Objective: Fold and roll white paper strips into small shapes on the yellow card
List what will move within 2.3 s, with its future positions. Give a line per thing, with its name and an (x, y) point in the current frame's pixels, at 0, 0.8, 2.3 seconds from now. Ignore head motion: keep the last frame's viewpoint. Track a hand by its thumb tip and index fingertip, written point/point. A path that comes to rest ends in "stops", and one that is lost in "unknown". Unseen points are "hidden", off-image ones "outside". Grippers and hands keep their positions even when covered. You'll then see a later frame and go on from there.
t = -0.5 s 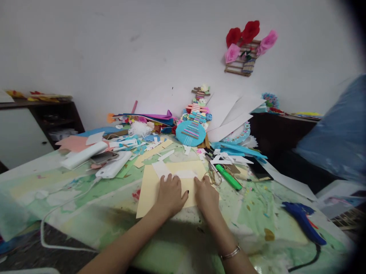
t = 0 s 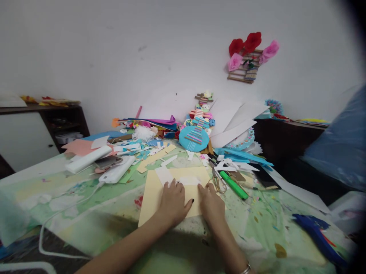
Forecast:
long white paper strip: (188, 180) (191, 187) (191, 172)
left hand: (192, 199)/(184, 187) (179, 194)/(187, 179) (183, 178)/(181, 174)
right hand: (206, 196)/(200, 186) (192, 173)/(190, 174) (203, 175)/(199, 176)

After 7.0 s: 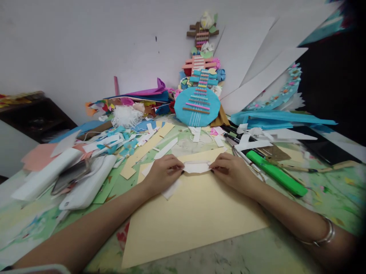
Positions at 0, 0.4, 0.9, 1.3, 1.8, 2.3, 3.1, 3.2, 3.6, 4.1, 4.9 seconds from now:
left hand: (182, 169)/(185, 169) (183, 170)/(186, 172) (182, 171)/(185, 173) (181, 172)/(185, 173) (182, 172)/(185, 173) (183, 173)/(186, 174) (183, 172)/(183, 173) (183, 171)/(183, 173) (182, 172)/(182, 171) (182, 171)/(192, 172) (195, 189)/(199, 173)
right hand: (217, 168)/(210, 171) (219, 171)/(212, 168) (217, 170)/(212, 173) (215, 175)/(214, 170) (217, 170)/(212, 174) (217, 172)/(213, 173) (216, 172)/(214, 173) (216, 171)/(214, 173) (216, 172)/(214, 172) (217, 171)/(209, 172) (213, 181)/(202, 172)

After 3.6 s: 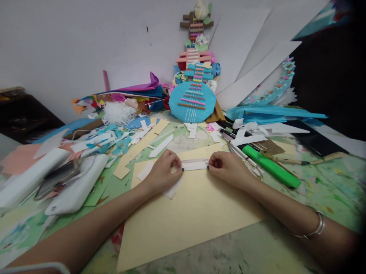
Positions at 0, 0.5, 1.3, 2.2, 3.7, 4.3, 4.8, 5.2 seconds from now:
left hand: (179, 169)/(179, 168) (178, 168)/(188, 169) (192, 186)/(196, 169) (189, 181)/(194, 172) (183, 165)/(183, 169) (183, 172)/(188, 171) (185, 173)/(186, 171) (183, 166)/(186, 167)
right hand: (213, 167)/(211, 168) (214, 167)/(206, 168) (210, 177)/(199, 168) (211, 171)/(206, 171) (207, 163)/(205, 166) (210, 169)/(205, 171) (210, 166)/(206, 169) (210, 167)/(204, 168)

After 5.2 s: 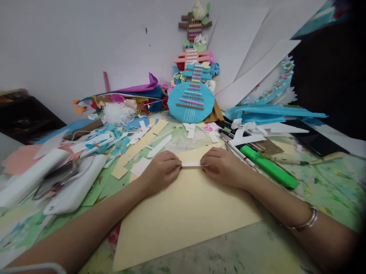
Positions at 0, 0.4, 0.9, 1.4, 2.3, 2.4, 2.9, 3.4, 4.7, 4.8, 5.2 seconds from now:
long white paper strip: (191, 164) (191, 164) (192, 164) (193, 165) (193, 166) (193, 166) (192, 166) (190, 169) (185, 173) (187, 176) (190, 170)
left hand: (180, 167)/(184, 168) (178, 164)/(178, 165) (180, 164)/(180, 165) (180, 168)/(182, 170) (180, 169)/(178, 168) (179, 168)/(181, 164) (179, 166)/(182, 168) (182, 168)/(184, 169) (189, 176)/(190, 171) (188, 177)/(191, 176) (183, 171)/(186, 174)
right hand: (208, 168)/(201, 168) (207, 160)/(207, 163) (208, 162)/(204, 163) (210, 165)/(206, 165) (209, 166)/(210, 167) (208, 166)/(206, 165) (209, 166)/(202, 167) (203, 168)/(199, 170) (199, 174)/(192, 176) (197, 176)/(190, 179) (203, 170)/(196, 172)

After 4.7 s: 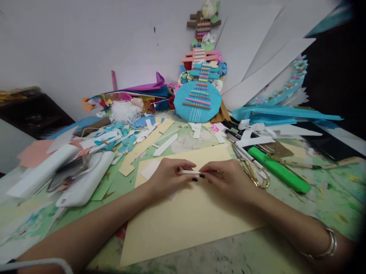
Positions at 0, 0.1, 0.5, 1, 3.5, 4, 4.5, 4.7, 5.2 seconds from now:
long white paper strip: (192, 173) (194, 175) (196, 169) (199, 168) (180, 145) stops
white paper rectangle: (158, 176) (158, 176) (158, 176) (158, 176) (158, 176) (158, 176) (165, 183) (167, 183) (178, 177)
left hand: (195, 176)/(196, 170) (195, 176)/(197, 176) (190, 170)/(193, 174) (187, 168)/(192, 170) (169, 151)/(170, 150) (166, 149)/(165, 141) (173, 174)/(171, 172) (177, 171)/(175, 173) (185, 169)/(185, 172)
right hand: (206, 174)/(199, 176) (204, 176)/(196, 179) (210, 170)/(203, 171) (214, 167)/(207, 169) unknown

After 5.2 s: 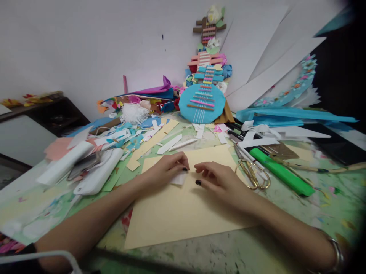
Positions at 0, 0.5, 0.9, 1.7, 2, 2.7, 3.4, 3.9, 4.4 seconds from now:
white paper rectangle: (180, 174) (192, 180) (188, 169) (200, 159) (199, 162) (200, 169) stops
left hand: (185, 167)/(185, 170) (196, 164)/(190, 157) (186, 155)/(180, 150) (194, 166)/(197, 166) (191, 177)/(198, 177) (190, 179)/(197, 184) (192, 179)/(196, 180) (190, 180)/(196, 180) (192, 180)/(198, 185)
right hand: (200, 181)/(195, 170) (208, 164)/(206, 155) (200, 186)/(189, 179) (208, 167)/(203, 168) (211, 174)/(201, 178) (210, 180)/(203, 186) (206, 179)/(201, 183) (209, 186)/(203, 190) (209, 184)/(203, 189)

